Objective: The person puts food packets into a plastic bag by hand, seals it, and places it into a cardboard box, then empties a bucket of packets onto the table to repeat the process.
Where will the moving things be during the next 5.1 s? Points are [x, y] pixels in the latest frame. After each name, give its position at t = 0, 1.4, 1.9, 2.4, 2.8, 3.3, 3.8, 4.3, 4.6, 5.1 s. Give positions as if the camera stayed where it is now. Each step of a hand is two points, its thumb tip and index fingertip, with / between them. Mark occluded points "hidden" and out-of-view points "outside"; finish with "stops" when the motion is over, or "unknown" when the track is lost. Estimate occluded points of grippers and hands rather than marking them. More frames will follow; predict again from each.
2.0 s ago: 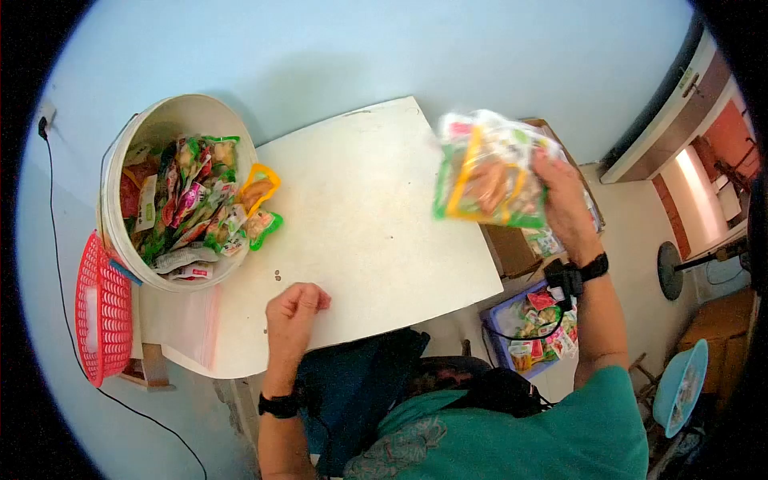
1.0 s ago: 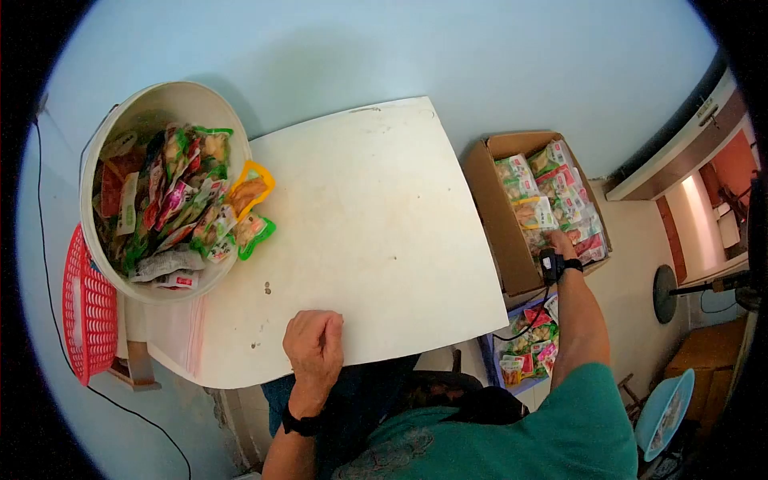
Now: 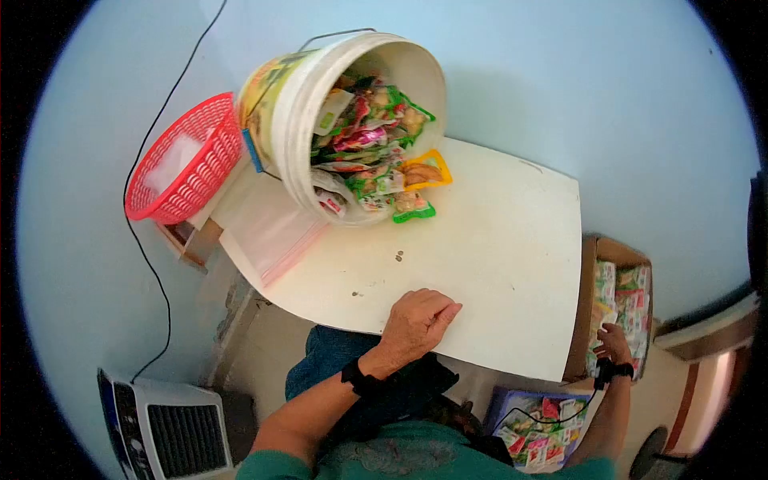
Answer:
white bucket with yellow label: [340, 124] [321, 123] [330, 120] [332, 126] [335, 122] [342, 117] [341, 122] [345, 123] [347, 125] [338, 117]
pile of assorted snack packets: [366, 144] [366, 144] [385, 158] [368, 162] [373, 172] [413, 202] [410, 226] [431, 256] [429, 262] [434, 268]
left hand: [455, 309]/[451, 308] [356, 253]/[377, 262] [319, 240]/[340, 231] [249, 156]/[301, 160] [256, 146]/[294, 137] [260, 150]/[295, 137] [263, 150]/[294, 138] [263, 159]/[290, 143] [262, 163]/[286, 148] [256, 166]/[274, 147]
right hand: [603, 331]/[605, 325] [321, 29]/[321, 63] [369, 24]/[355, 36] [355, 28]/[341, 34] [364, 35]/[349, 37] [429, 58]/[409, 51] [432, 63]/[410, 54] [436, 76]/[418, 65] [451, 92]/[428, 77] [457, 111]/[432, 91]

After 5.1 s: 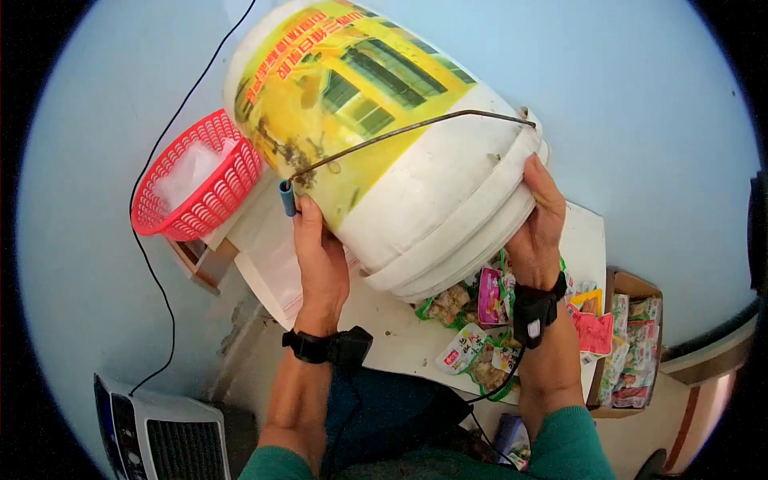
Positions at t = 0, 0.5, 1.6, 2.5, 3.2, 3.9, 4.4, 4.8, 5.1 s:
white bucket with yellow label: [386, 144] [364, 123] [350, 111] [356, 123] stops
pile of assorted snack packets: [482, 312] [454, 275] [441, 248] [481, 257] [466, 231] stops
green-edged packet of pale pieces: [449, 302] [449, 302] [449, 302] [449, 302] [448, 285] [460, 283] [467, 281] stops
yellow-edged packet of brown food: hidden hidden hidden [531, 363] [531, 363] [531, 363] [507, 352] [502, 342] [502, 342]
left hand: [298, 195]/[315, 172] [285, 158]/[309, 148] [285, 152]/[299, 149] [477, 406]/[495, 347] [503, 341]/[510, 289] [514, 326]/[512, 269] [426, 337]/[414, 293] [320, 289]/[313, 282] [319, 288]/[318, 288]
right hand: [530, 159]/[502, 132] [459, 104]/[435, 91] [434, 87]/[412, 79] [575, 330]/[605, 292] [531, 282]/[556, 232] [535, 335]/[562, 274] [508, 341]/[524, 291] [507, 331]/[527, 285] [508, 330]/[528, 285]

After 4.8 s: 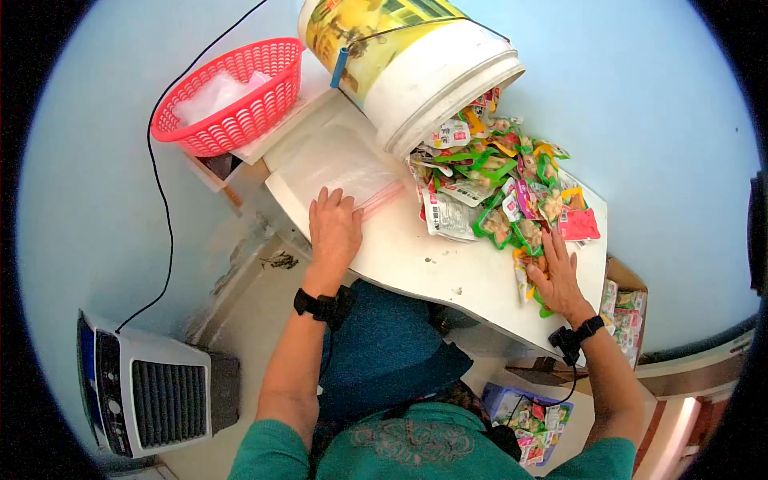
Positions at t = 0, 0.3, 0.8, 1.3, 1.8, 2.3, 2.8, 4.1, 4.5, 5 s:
clear zip bag with pink seal: [340, 168] [342, 169] [346, 180] [314, 218] [315, 318] [377, 339] [377, 351] stops
yellow-edged packet of brown food: [527, 275] [527, 275] [527, 275] [527, 275] [527, 275] [527, 275] [527, 275] [535, 272] [543, 288] [550, 287]
left hand: [358, 212]/[351, 205] [357, 212]/[354, 212] [321, 186]/[318, 185] [262, 253]/[256, 249] [358, 353]/[359, 353] [402, 372]/[396, 371] [418, 384]/[421, 375] [413, 374]/[411, 372] stops
right hand: [529, 270]/[546, 233] [529, 269]/[546, 233] [529, 267]/[546, 233] [538, 259]/[550, 228] [537, 290]/[541, 259] [431, 384]/[419, 370] [433, 390]/[425, 376] [538, 286]/[531, 274] [558, 304]/[551, 292] [553, 286]/[567, 264]

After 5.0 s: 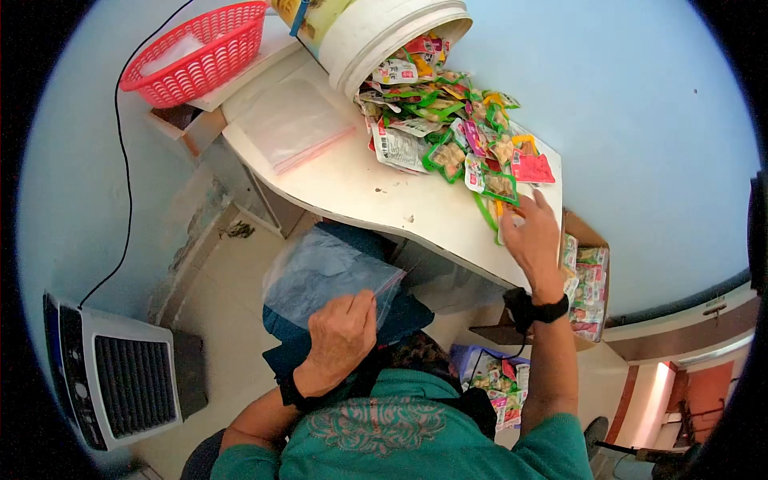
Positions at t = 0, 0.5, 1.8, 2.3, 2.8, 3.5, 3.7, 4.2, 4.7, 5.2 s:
clear zip bag with pink seal: [331, 278] [329, 275] [330, 290] [325, 296] [326, 291] [328, 287] [327, 287] [328, 287] [330, 290] [334, 292]
green-edged packet of pale pieces: [492, 181] [484, 178] [335, 306] [329, 316] [319, 313] [310, 308] [309, 305] [312, 305] [315, 316] [321, 319]
green-edged packet of pale pieces: [449, 154] [449, 154] [449, 154] [449, 154] [449, 154] [449, 154] [442, 158] [435, 170] [437, 216] [444, 232]
left hand: [370, 304]/[369, 301] [367, 301]/[363, 300] [395, 315]/[391, 309] [399, 322]/[396, 314] [393, 322]/[391, 314] [383, 319]/[375, 320] [386, 319]/[376, 320] [389, 319]/[376, 322] [390, 321]/[382, 321] [391, 320]/[387, 317]
right hand: [509, 215]/[521, 195] [498, 178]/[500, 184] [383, 313]/[370, 306] [375, 321]/[369, 319] [364, 327]/[356, 323] [479, 184]/[463, 159] [460, 159]/[447, 138] [451, 178]/[441, 152] [445, 253]/[442, 210] [463, 257]/[453, 231]

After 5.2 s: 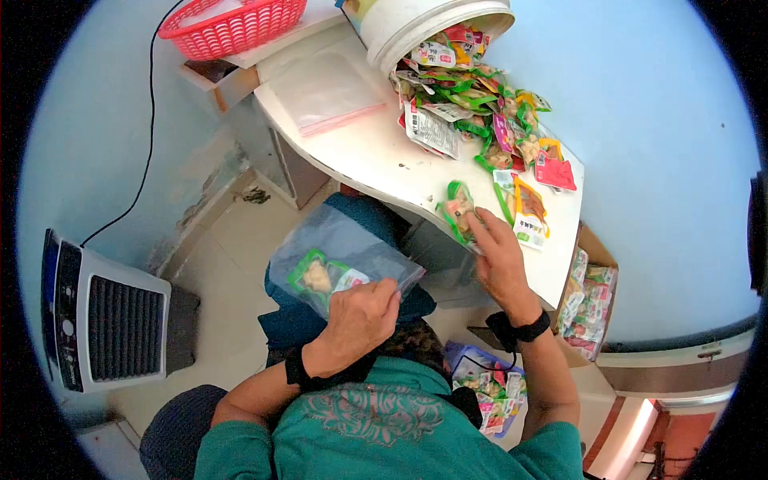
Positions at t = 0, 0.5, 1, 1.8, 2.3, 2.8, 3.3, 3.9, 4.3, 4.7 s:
green-edged packet of pale pieces: [462, 216] [439, 316] [375, 274] [352, 251] [355, 249] [355, 250] [354, 251] [346, 252] stops
yellow-edged packet of brown food: [529, 212] [529, 212] [529, 212] [529, 212] [529, 212] [533, 213] [510, 277] [399, 301] [331, 281] [326, 281]
left hand: [396, 296]/[392, 293] [397, 290]/[396, 283] [406, 298]/[406, 281] [407, 310]/[411, 293] [405, 297]/[404, 286] [404, 297]/[404, 287] [405, 300]/[404, 286] stops
right hand: [477, 244]/[472, 215] [457, 314]/[447, 307] [400, 298]/[389, 286] [365, 288]/[360, 275] [531, 246]/[539, 234] [534, 223]/[549, 230] [527, 291]/[533, 279] [421, 320]/[419, 295] [371, 288]/[356, 273] [380, 292]/[376, 271]

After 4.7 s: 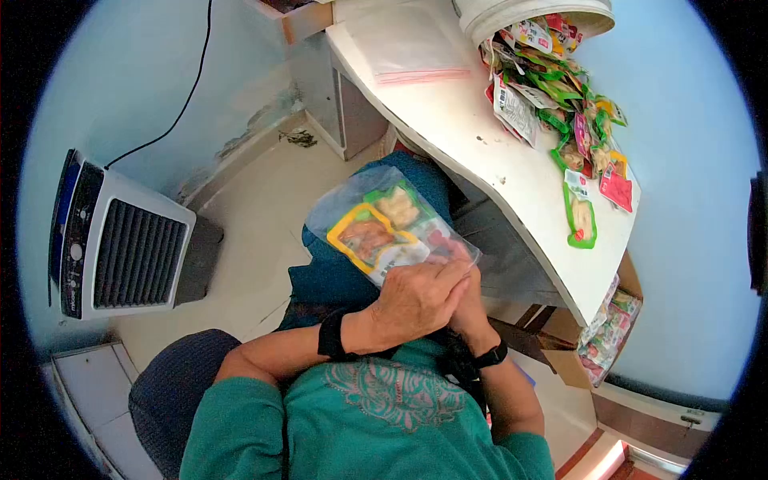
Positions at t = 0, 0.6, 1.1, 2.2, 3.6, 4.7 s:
clear zip bag with pink seal: [389, 224] [402, 228] [403, 228] [398, 229] [390, 229] [416, 230]
yellow-edged packet of brown food: [374, 242] [379, 247] [379, 245] [376, 245] [354, 231] [373, 238]
green packet with pale slices and red dot: [580, 210] [580, 210] [576, 236] [493, 318] [419, 237] [403, 213]
right hand: [431, 267]/[430, 244] [588, 241]/[598, 223] [577, 260]/[591, 239] [517, 320]/[512, 311] [455, 274]/[442, 244] [432, 236]/[420, 244]

